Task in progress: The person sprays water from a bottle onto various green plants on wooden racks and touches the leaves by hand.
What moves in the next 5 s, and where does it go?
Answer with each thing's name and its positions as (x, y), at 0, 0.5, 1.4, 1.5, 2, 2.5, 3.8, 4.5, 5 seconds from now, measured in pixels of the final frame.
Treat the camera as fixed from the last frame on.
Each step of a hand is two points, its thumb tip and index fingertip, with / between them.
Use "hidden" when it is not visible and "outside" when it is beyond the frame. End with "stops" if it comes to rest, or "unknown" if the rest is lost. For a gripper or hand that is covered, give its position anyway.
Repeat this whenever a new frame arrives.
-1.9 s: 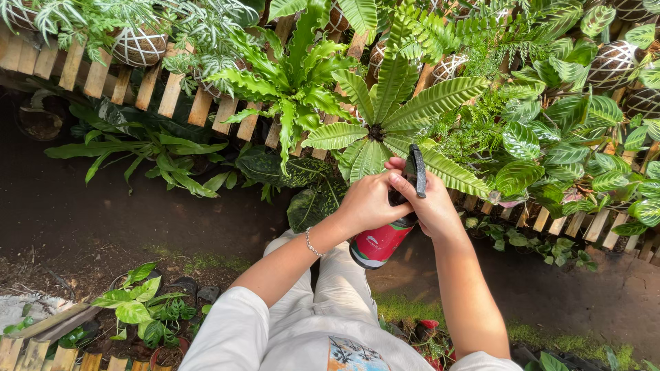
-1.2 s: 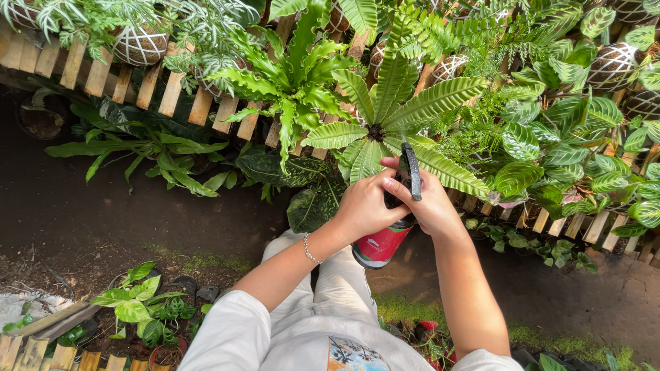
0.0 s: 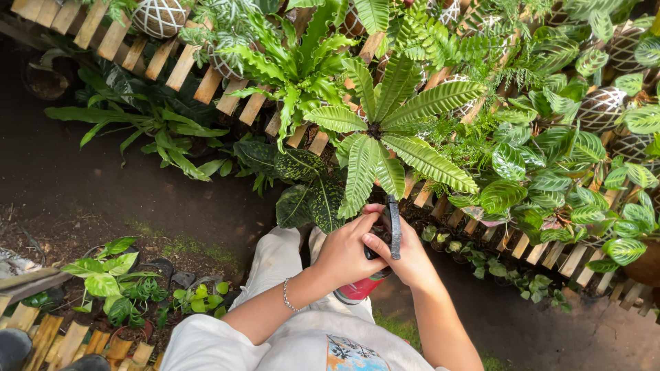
red and black spray bottle: (367, 270) (346, 271) (242, 200) (242, 193) (245, 181) (256, 181) (247, 178) (241, 166) (237, 167)
left hand: (388, 257)/(380, 213) (358, 281)/(360, 229) (264, 194)/(270, 153) (265, 187)/(271, 145) (269, 169)/(274, 135) (277, 163)/(281, 136) (274, 162)/(273, 125) (264, 147)/(260, 111) (257, 144)/(253, 110)
right hand: (363, 239)/(367, 210) (336, 266)/(352, 224) (249, 176)/(273, 148) (249, 168)/(275, 139) (255, 149)/(274, 128) (265, 145)/(276, 127) (255, 143)/(270, 121) (244, 129)/(264, 100) (238, 128)/(250, 109)

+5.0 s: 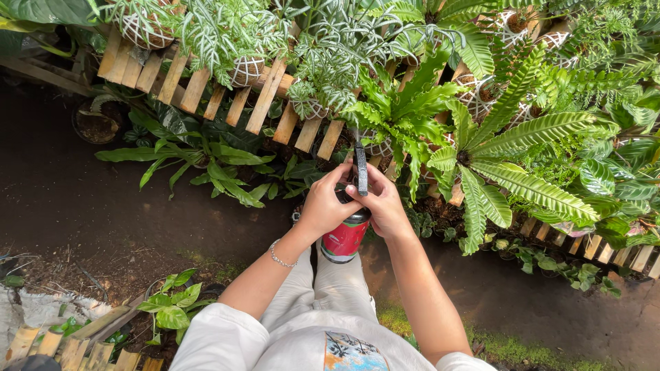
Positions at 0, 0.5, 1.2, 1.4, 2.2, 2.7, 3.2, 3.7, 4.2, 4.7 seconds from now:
red and black spray bottle: (346, 226) (344, 226) (360, 235) (359, 235) (368, 246) (369, 249) (371, 248) (370, 251) (370, 260) (367, 262)
left hand: (363, 199)/(353, 163) (367, 204)/(358, 164) (380, 210)/(376, 178) (381, 212)/(375, 177) (388, 221)/(384, 191) (388, 223)/(385, 191) (393, 223)/(387, 192) (391, 227)/(385, 192) (392, 238)/(383, 202) (392, 243)/(386, 206)
right hand: (348, 188)/(349, 162) (351, 191)/(357, 159) (367, 197)/(370, 173) (368, 198)/(372, 173) (378, 207)/(379, 187) (379, 209)/(381, 188) (381, 209)/(385, 186) (381, 213)/(390, 188) (379, 224)/(388, 198) (379, 229)/(386, 202)

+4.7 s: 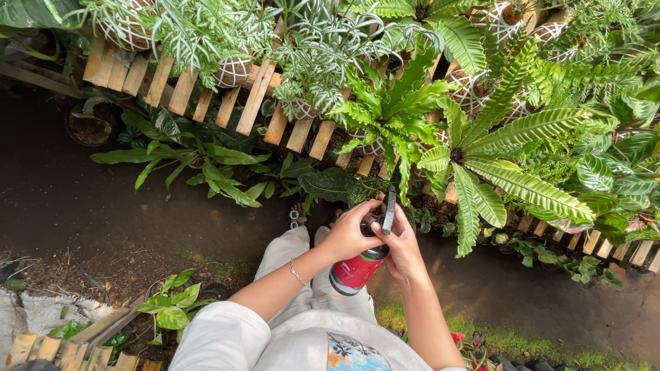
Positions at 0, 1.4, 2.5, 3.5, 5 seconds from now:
red and black spray bottle: (362, 260) (353, 241) (484, 206) (483, 180) (482, 170)
left hand: (386, 240)/(381, 203) (381, 212)/(369, 171) (384, 222)/(391, 198) stops
right hand: (373, 226)/(381, 198) (366, 199)/(368, 171) (468, 141)/(448, 145) (480, 116)/(468, 124) (494, 103)/(470, 99)

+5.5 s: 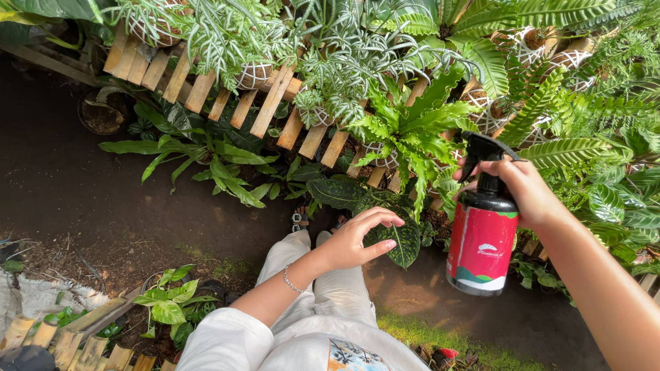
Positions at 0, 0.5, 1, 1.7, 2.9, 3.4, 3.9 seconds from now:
red and black spray bottle: (483, 228) (477, 230) (470, 228) (454, 243) (327, 223) (302, 190) (295, 186)
left hand: (393, 246)/(401, 224) (392, 248)/(400, 226) (391, 250)/(399, 228) (409, 282)/(414, 237) (335, 254)/(317, 193) (280, 166)/(278, 147) (294, 147)/(294, 132)
right hand: (488, 166)/(471, 167) (486, 171)/(472, 172) (474, 173)/(459, 161) (461, 202)/(448, 184) (323, 209)/(323, 183) (311, 168)/(314, 152) (306, 163)/(309, 155)

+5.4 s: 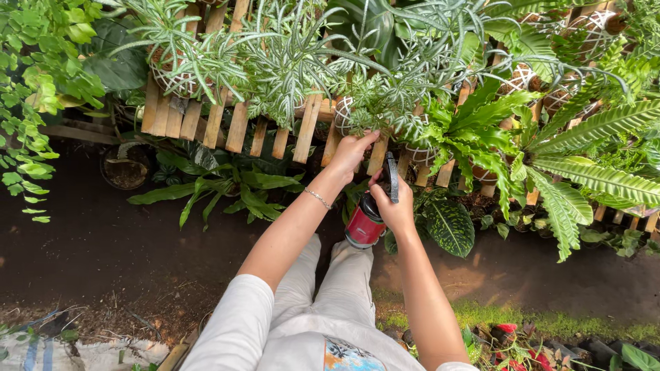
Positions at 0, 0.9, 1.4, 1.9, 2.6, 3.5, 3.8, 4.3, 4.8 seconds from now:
red and black spray bottle: (370, 214) (363, 211) (360, 210) (357, 206) (363, 193) (365, 183) (359, 179) (362, 184) (365, 189)
left hand: (376, 134)/(377, 141) (361, 144)/(363, 138) (357, 141)/(363, 138) (347, 130)/(352, 120) (347, 116)/(341, 100) (340, 91)/(348, 83) (333, 92)/(346, 83) (327, 95)/(338, 86) (357, 114)/(359, 105)
right hand: (375, 186)/(376, 178) (368, 186)/(368, 175) (362, 187)/(364, 176) (361, 179)/(361, 171) (369, 165)/(368, 156) (366, 149)/(363, 141) (357, 145)/(355, 138) (367, 146)/(366, 145) (372, 154)/(372, 146)

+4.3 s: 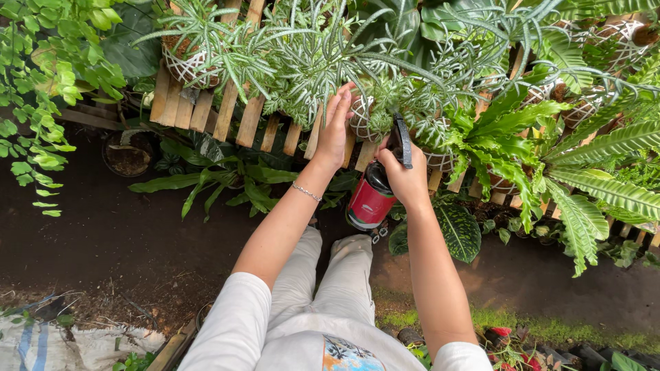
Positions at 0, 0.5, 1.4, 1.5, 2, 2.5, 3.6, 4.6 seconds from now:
red and black spray bottle: (375, 190) (378, 194) (390, 200) (384, 201) (381, 210) (390, 207) (413, 210) (432, 205)
left hand: (344, 96)/(355, 86) (373, 116)/(375, 107) (372, 126)/(376, 118) (371, 129)/(375, 119) (371, 134)/(374, 119) (394, 119)/(403, 93) (417, 132)/(427, 97) (422, 117)/(418, 89)
right hand: (383, 151)/(382, 150) (388, 159)/(388, 151) (414, 176)/(416, 161) (407, 173)/(408, 162) (399, 193)/(401, 175) (407, 191)/(411, 169) (437, 195)/(447, 165) (445, 182)/(442, 158)

